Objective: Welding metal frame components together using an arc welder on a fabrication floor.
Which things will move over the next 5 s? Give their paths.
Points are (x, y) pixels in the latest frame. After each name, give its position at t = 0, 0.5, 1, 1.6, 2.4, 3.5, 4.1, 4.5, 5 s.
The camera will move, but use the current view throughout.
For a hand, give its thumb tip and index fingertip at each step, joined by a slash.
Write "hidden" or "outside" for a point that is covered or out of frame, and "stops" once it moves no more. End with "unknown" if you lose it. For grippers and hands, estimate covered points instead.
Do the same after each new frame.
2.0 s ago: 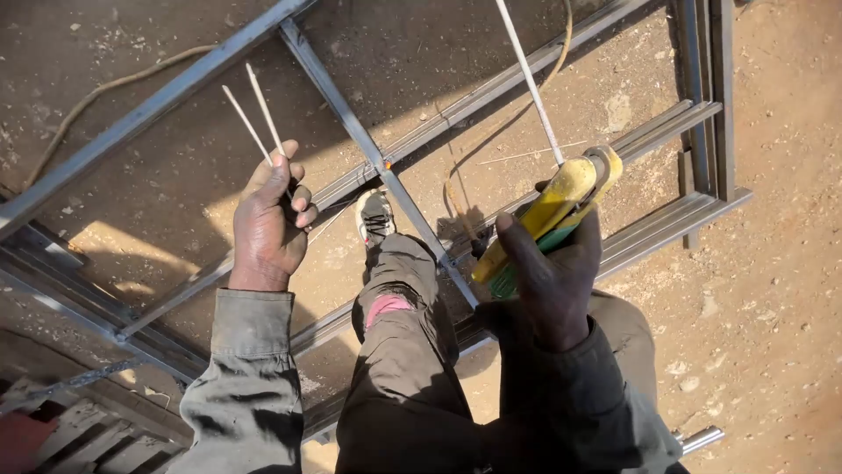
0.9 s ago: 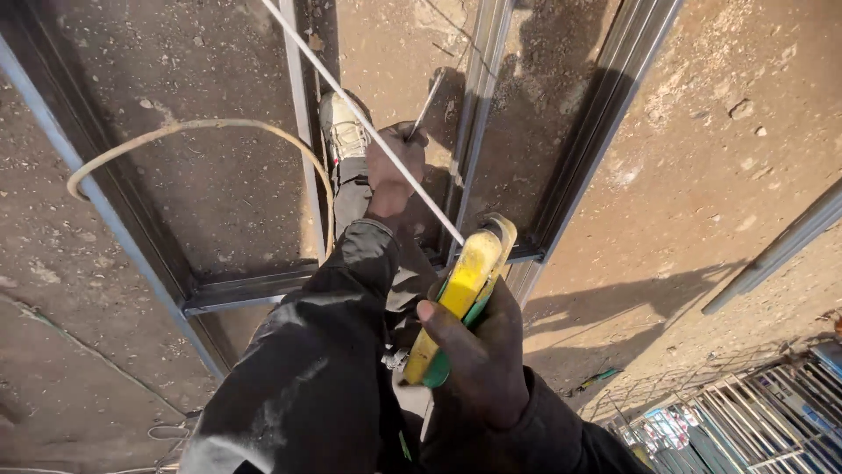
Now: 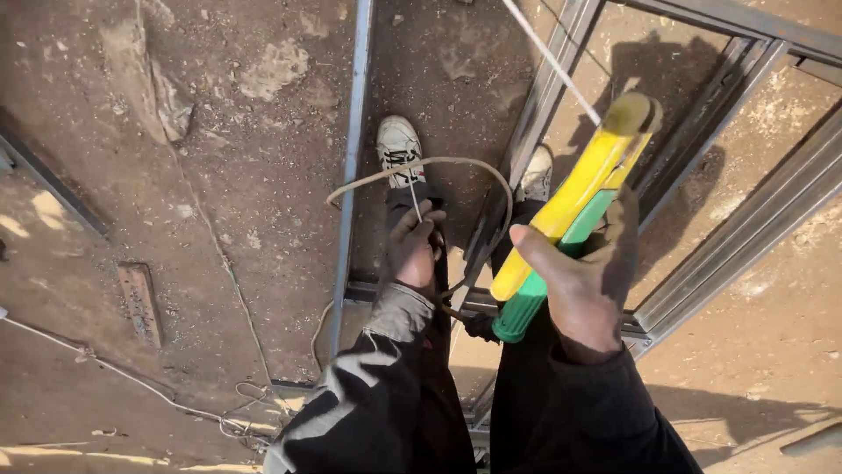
yellow and green electrode holder: (576, 211) (550, 107) (533, 96) (533, 98) (539, 128) (535, 126) (533, 133) (536, 127) (552, 123)
long welding electrode: (553, 62) outside outside outside outside outside outside outside (537, 1)
short welding rod stub: (414, 198) (365, 119) (369, 100) (381, 100) (386, 97) (382, 100) (390, 97) (394, 100) (388, 95)
beige welding cable: (447, 159) (461, 126) (461, 115) (468, 116) (467, 132) (466, 128) (466, 130) (473, 132) (476, 128)
left hand: (429, 220)/(430, 205) (401, 143)/(397, 125) (397, 124)/(390, 112) (406, 127)/(404, 113) (412, 124)/(408, 114) (408, 129)/(405, 116) (410, 128)/(411, 111) stops
right hand: (515, 225)/(578, 174) (523, 113)/(583, 70) (495, 130)/(570, 78) (496, 128)/(569, 79) (535, 116)/(565, 90) (525, 120)/(566, 91) (531, 114)/(537, 101) (543, 126)/(570, 102) (540, 120)/(583, 87)

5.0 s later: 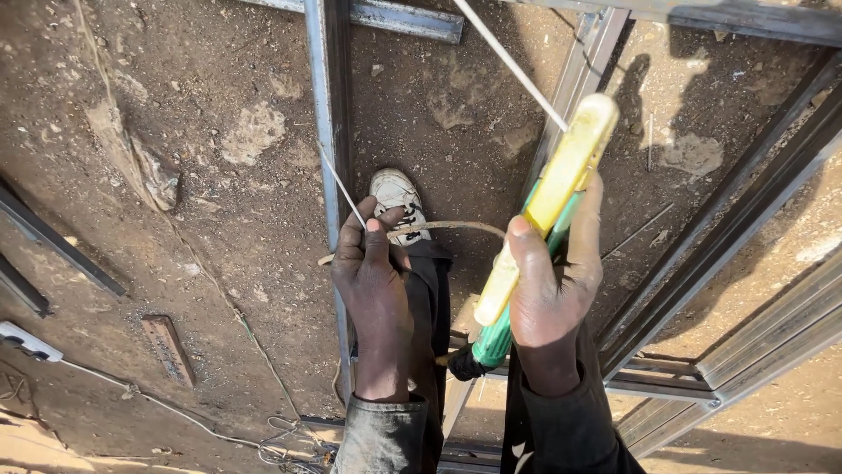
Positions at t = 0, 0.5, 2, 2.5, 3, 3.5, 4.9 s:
yellow and green electrode holder: (546, 217) (500, 220) (501, 219) (503, 219) (512, 218) (502, 219) (518, 221)
long welding electrode: (513, 65) (452, 71) (442, 61) (442, 60) (457, 60) (438, 61) (450, 67)
right hand: (527, 218)/(589, 166) (471, 217)/(536, 167) (469, 228)/(545, 174) (471, 230)/(547, 173) (478, 229)/(557, 170) (471, 230)/(545, 170) (495, 228)/(560, 174)

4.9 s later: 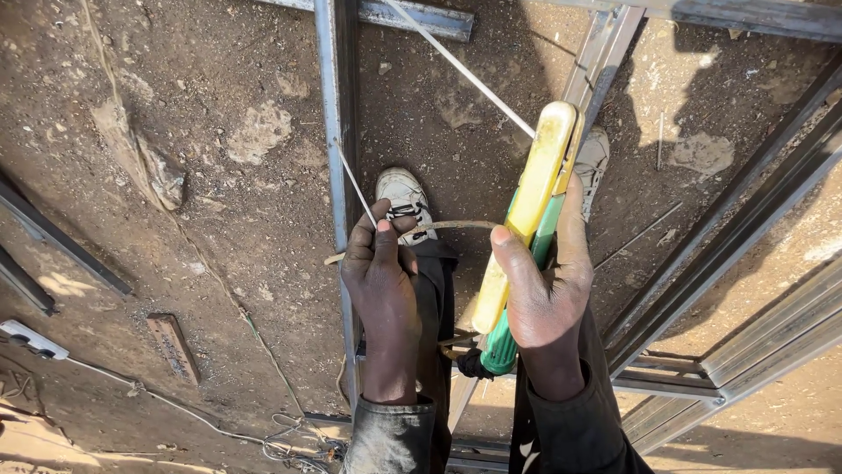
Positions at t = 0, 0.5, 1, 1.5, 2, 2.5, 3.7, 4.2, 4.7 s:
yellow and green electrode holder: (530, 224) (531, 222) (527, 218) (523, 216) (536, 214) (496, 208) (525, 211) (515, 208) (520, 206)
long welding electrode: (463, 68) (466, 69) (459, 60) (458, 58) (477, 52) (438, 63) (456, 49) (441, 46) (454, 44)
right hand: (508, 231)/(574, 176) (512, 230)/(569, 177) (504, 221)/(568, 168) (502, 218)/(566, 163) (494, 238)/(588, 171) (458, 240)/(547, 168) (483, 229)/(571, 164) (475, 224)/(560, 162) (480, 222)/(569, 159)

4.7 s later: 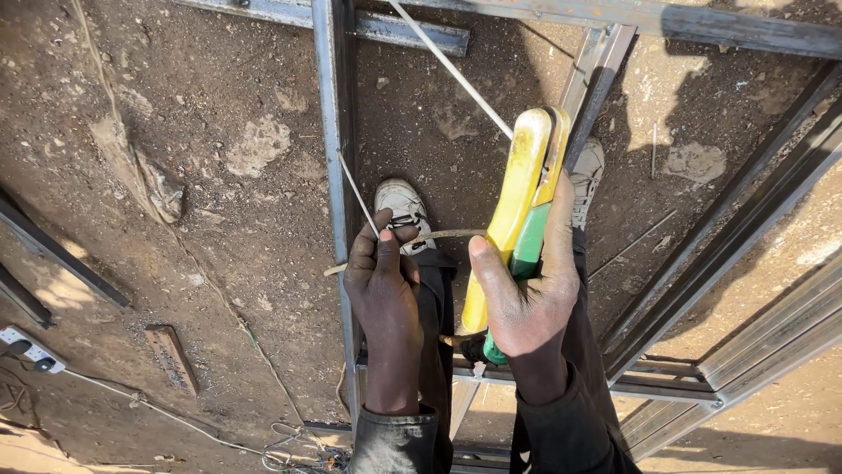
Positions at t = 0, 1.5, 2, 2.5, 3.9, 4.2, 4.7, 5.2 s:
yellow and green electrode holder: (518, 224) (514, 225) (511, 227) (529, 228) (500, 226) (502, 228) (508, 219) (505, 216)
long welding electrode: (453, 68) (443, 72) (430, 73) (451, 72) (428, 69) (423, 68) (437, 64) (429, 60)
right hand: (480, 239)/(566, 178) (477, 242)/(554, 174) (473, 247)/(553, 178) (517, 225)/(552, 178) (463, 257)/(550, 187) (465, 257)/(550, 186) (469, 237)/(557, 172) (467, 235)/(553, 170)

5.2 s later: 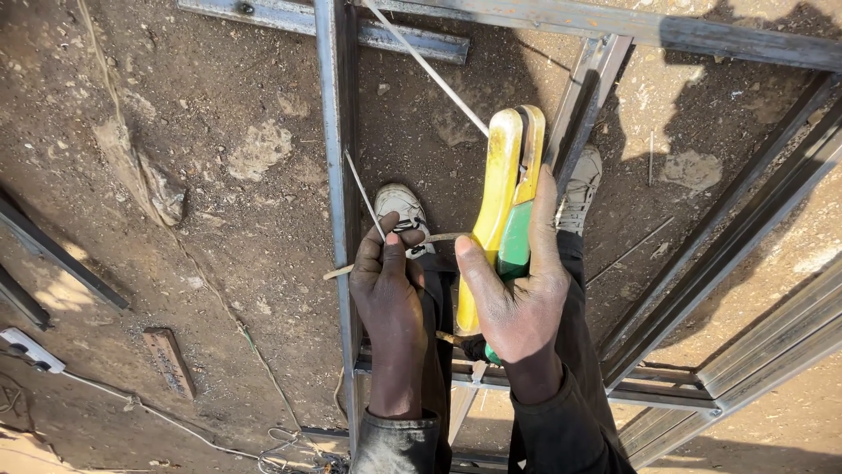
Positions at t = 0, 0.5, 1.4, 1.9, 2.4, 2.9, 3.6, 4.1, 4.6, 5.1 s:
yellow and green electrode holder: (503, 221) (507, 226) (510, 227) (524, 226) (510, 223) (513, 221) (508, 216) (511, 220) stops
long welding electrode: (429, 68) (431, 74) (430, 76) (456, 74) (431, 74) (440, 68) (437, 69) (440, 69) (444, 68) (455, 67)
right hand: (465, 240)/(550, 177) (470, 248)/(553, 183) (475, 245)/(556, 181) (488, 241)/(568, 176) (476, 239)/(552, 175) (477, 234)/(556, 170) (473, 232)/(553, 170) (482, 225)/(551, 162) (477, 230)/(554, 166) (479, 230)/(559, 166)

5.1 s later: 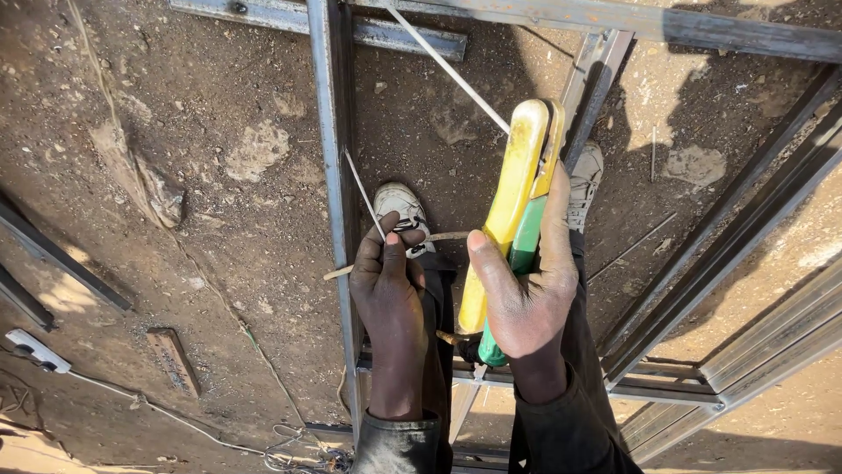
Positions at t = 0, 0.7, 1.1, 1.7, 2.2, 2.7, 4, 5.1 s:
long welding electrode: (450, 70) (423, 70) (431, 71) (422, 72) (423, 73) (429, 72) (432, 63) (438, 68)
short welding rod stub: (366, 196) (368, 195) (368, 196) (369, 195) (368, 195) (369, 194) (371, 191) (344, 51)
left hand: (392, 236)/(398, 217) (394, 235)/(399, 217) (395, 235)/(401, 218) (396, 235)/(400, 218) (394, 236)/(401, 218) (395, 236)/(401, 216) (397, 232)/(403, 214) (354, 96)/(363, 89)

